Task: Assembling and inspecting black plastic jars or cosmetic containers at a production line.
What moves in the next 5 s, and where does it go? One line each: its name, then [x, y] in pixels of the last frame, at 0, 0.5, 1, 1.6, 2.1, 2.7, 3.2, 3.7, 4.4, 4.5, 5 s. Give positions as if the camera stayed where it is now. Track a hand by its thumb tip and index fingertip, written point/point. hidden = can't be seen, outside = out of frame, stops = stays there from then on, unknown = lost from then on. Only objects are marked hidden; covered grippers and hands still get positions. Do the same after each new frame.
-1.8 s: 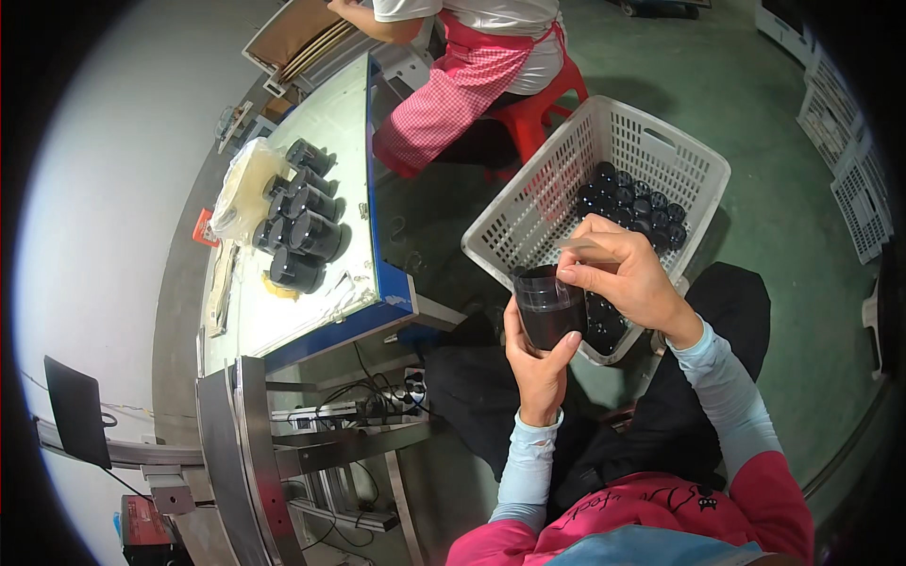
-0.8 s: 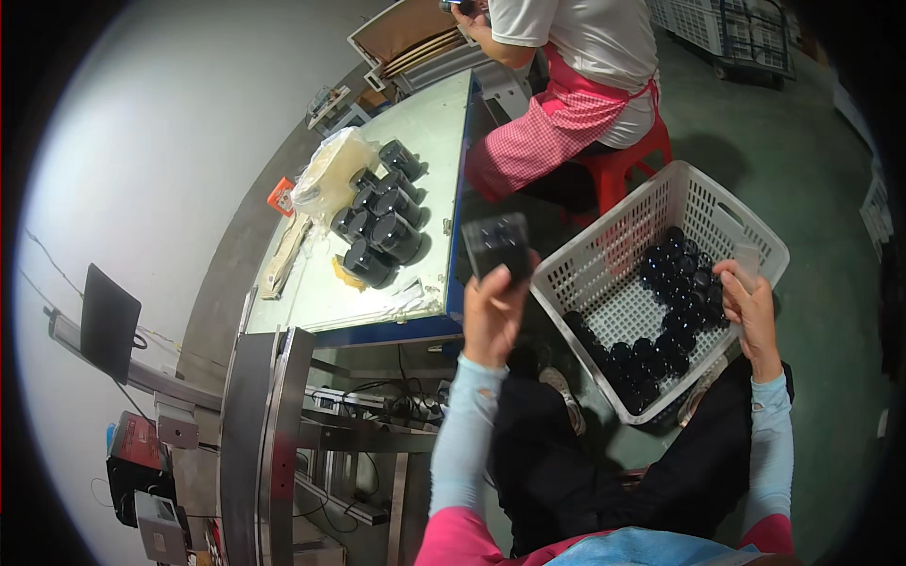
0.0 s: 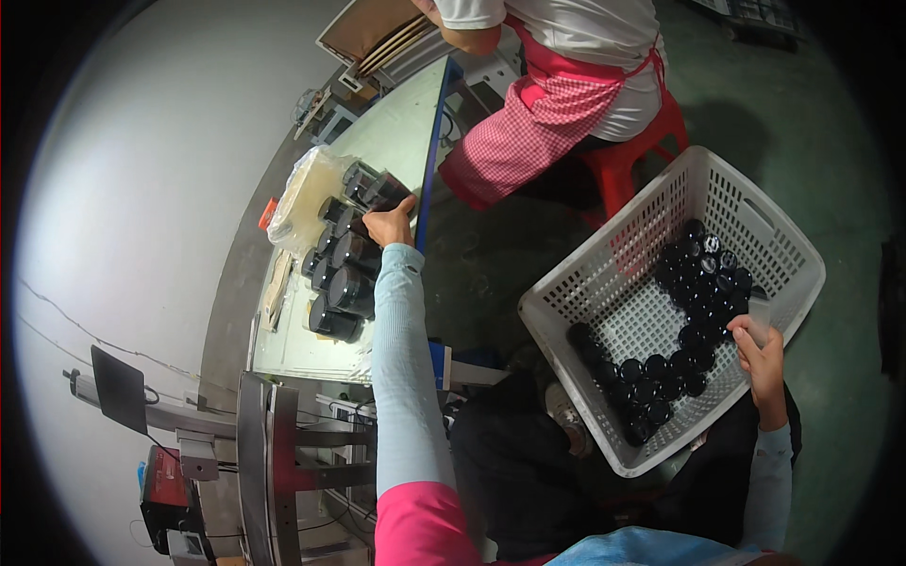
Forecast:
black plastic jar: hidden hidden hidden hidden [677, 333] [608, 423] [584, 481] [583, 506] [579, 514] [579, 516] [585, 526]
stack of clear shrink bands: [759, 316] [757, 329] [785, 344] [805, 346] [775, 338] [679, 402] [672, 417] [648, 432] [630, 457] [632, 450] [681, 431]
left hand: [411, 200]/[377, 208] [414, 216]/[392, 217] [495, 229]/[475, 206] [681, 365]/[690, 336] [675, 347]/[676, 315] [602, 446]/[590, 368] [545, 511]/[598, 434] [548, 532]/[619, 467] [547, 540]/[614, 465] [547, 542]/[614, 465] [552, 551]/[613, 462]
right hand: [736, 325]/[731, 328] [737, 339]/[732, 344] [772, 343]/[763, 326] [794, 354]/[770, 349] [759, 344]/[746, 356] [657, 422]/[648, 432] [629, 447]/[634, 448] [620, 467]/[634, 456] [652, 443]/[640, 444] [643, 444]/[628, 438] [651, 449]/[639, 443]

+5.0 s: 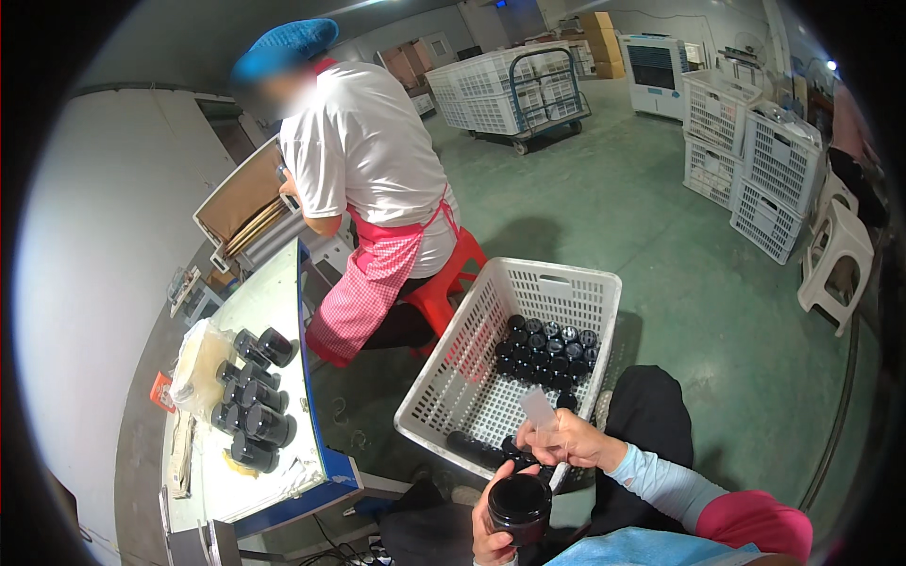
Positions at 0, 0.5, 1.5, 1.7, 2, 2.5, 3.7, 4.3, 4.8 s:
black plastic jar: [520, 508] [521, 497] [508, 462] [506, 469] [503, 469] [494, 475] [490, 478] [475, 485] [478, 484]
stack of clear shrink bands: [541, 415] [528, 429] [540, 380] [538, 397] [544, 387] [539, 405] [506, 433] [488, 415] [489, 426]
left hand: [507, 534]/[506, 459] [528, 522]/[494, 458] [516, 483]/[487, 437] [516, 484]/[484, 444] [520, 482]/[476, 449] [517, 489]/[463, 445] [501, 491]/[462, 458] [455, 505]/[477, 455] [446, 507]/[475, 458]
right hand: [527, 436]/[519, 442] [518, 453]/[518, 455] [525, 409]/[512, 409] [521, 419]/[507, 416] [520, 430]/[505, 408] [513, 449]/[504, 437] [490, 460]/[488, 457] [483, 448]/[474, 441] [482, 456]/[483, 454]

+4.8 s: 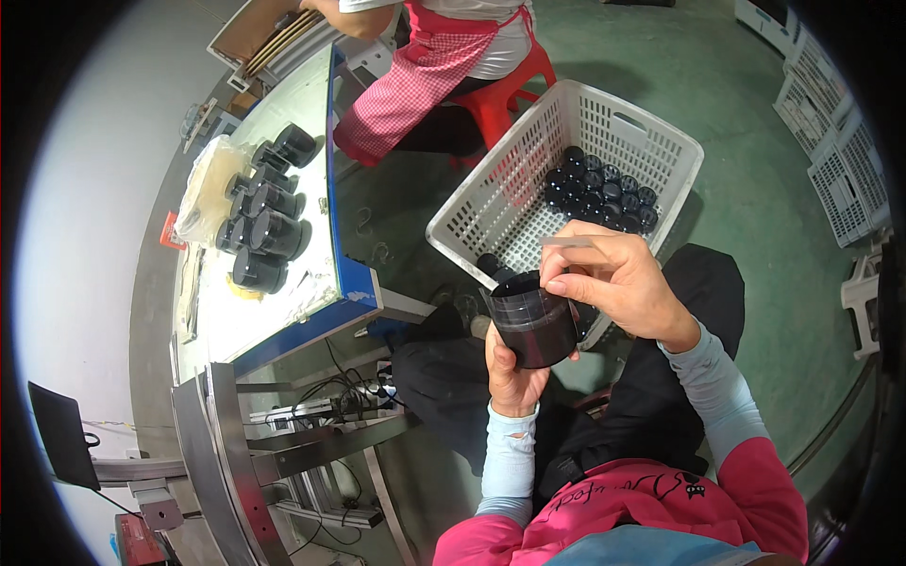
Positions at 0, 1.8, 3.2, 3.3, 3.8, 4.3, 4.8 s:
black plastic jar: [534, 323] [536, 308] [533, 288] [533, 289] [526, 302] stops
stack of clear shrink bands: [572, 249] [576, 252] [574, 259] [575, 258] [607, 224] [587, 232] [602, 226]
left hand: [492, 348]/[532, 288] [563, 329]/[516, 280] [563, 318]/[522, 274] [570, 317]/[529, 275] [561, 321]/[501, 276] [569, 326]/[512, 277] [566, 314]/[480, 280]
right hand: [555, 287]/[555, 284] [563, 278]/[557, 275] [574, 275]/[546, 265] [572, 277]/[549, 271] [563, 266]/[555, 248] [554, 267]/[552, 263] [565, 264]/[559, 252]

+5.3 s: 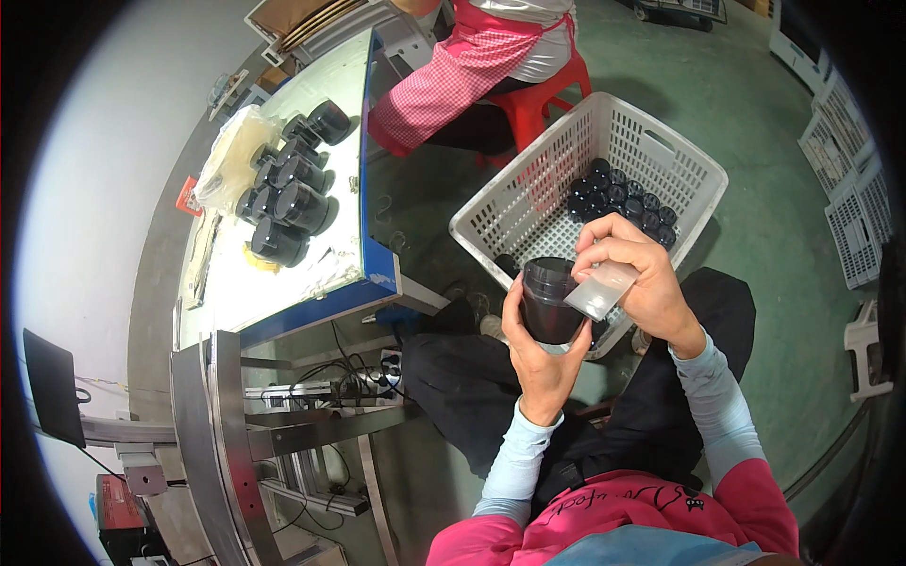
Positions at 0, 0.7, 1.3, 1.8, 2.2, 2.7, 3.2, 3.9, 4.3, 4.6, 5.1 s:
black plastic jar: [552, 300] [562, 299] [569, 302] [552, 295] [455, 196] [333, 136] [328, 146] [326, 129] stops
stack of clear shrink bands: [602, 290] [603, 263] [596, 273] [642, 232] [687, 198] [684, 203] [665, 211] [673, 217] [669, 221] [669, 217] [704, 228]
left hand: [582, 316]/[517, 281] [581, 329]/[541, 279] [583, 332]/[554, 283] [534, 328]/[562, 268] [481, 226]/[464, 190] [359, 143]/[334, 140] [348, 154]/[325, 163] [380, 161]/[343, 142] [381, 160]/[351, 137] [447, 178]/[439, 144] [560, 312]/[559, 293]
right hand: [585, 278]/[581, 267] [589, 259]/[580, 250] [588, 260]/[583, 256] [624, 232]/[615, 224] [660, 209]/[649, 210] [663, 213]/[658, 217] [646, 222]/[645, 227] [656, 230]/[654, 236] [653, 235]/[652, 240] [654, 228]/[650, 235] [676, 239]/[673, 243]

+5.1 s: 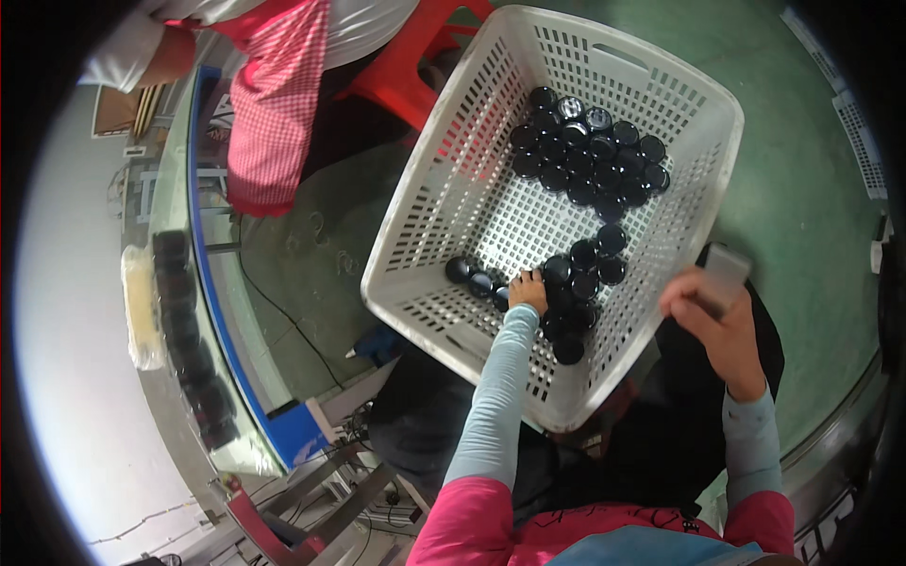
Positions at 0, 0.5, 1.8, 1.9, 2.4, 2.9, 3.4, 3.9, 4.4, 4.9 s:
black plastic jar: hidden [527, 273] [480, 486] [488, 496] [503, 513] [514, 509] [510, 526] [526, 512] [510, 504] [505, 490]
stack of clear shrink bands: [723, 277] [699, 275] [579, 393] [560, 416] [564, 431] [569, 447] [583, 421] [549, 452] [555, 500] [542, 516]
left hand: [540, 297]/[534, 271] [537, 294]/[529, 268] [481, 521]/[488, 442] [485, 532]/[488, 449] [500, 550]/[505, 469] [517, 542]/[511, 472] [511, 563]/[504, 477] [537, 546]/[500, 460] [522, 538]/[491, 459] [531, 516]/[480, 451]
right hand: [673, 305]/[668, 303] [649, 305]/[644, 301] [572, 425]/[547, 396] [565, 433]/[541, 411] [541, 459]/[543, 438] [544, 465]/[551, 449] [564, 444]/[562, 427] [537, 470]/[536, 458] [550, 495]/[531, 475] [534, 517]/[521, 512]

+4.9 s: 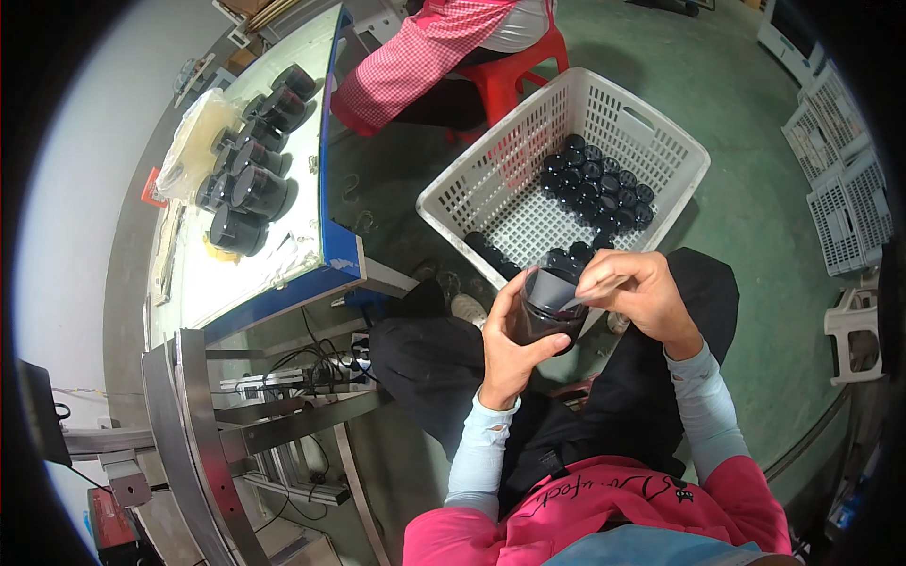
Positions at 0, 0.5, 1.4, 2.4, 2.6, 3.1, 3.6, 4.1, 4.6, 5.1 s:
black plastic jar: [548, 310] [551, 301] [536, 299] [490, 310] [495, 312] [497, 325] [500, 322] [515, 311] [537, 297] [533, 295]
stack of clear shrink bands: [597, 290] [581, 270] [549, 257] [611, 202] [605, 219] [556, 238] [552, 237] [574, 217] [581, 244] [595, 249]
left hand: [570, 338]/[532, 271] [563, 320]/[525, 268] [524, 312]/[526, 273] [431, 313]/[509, 255] [429, 316]/[531, 264] [429, 327]/[525, 277] [429, 325]/[527, 270] [461, 327]/[533, 276] [552, 315]/[521, 267] [560, 316]/[517, 263]
right hand: [588, 298]/[579, 289] [570, 284]/[560, 275] [551, 273]/[546, 265] [604, 236]/[593, 225] [594, 243]/[580, 227] [550, 270]/[538, 262] [551, 268]/[538, 256] [564, 253]/[550, 236] [571, 270]/[559, 247] [570, 271]/[565, 256]

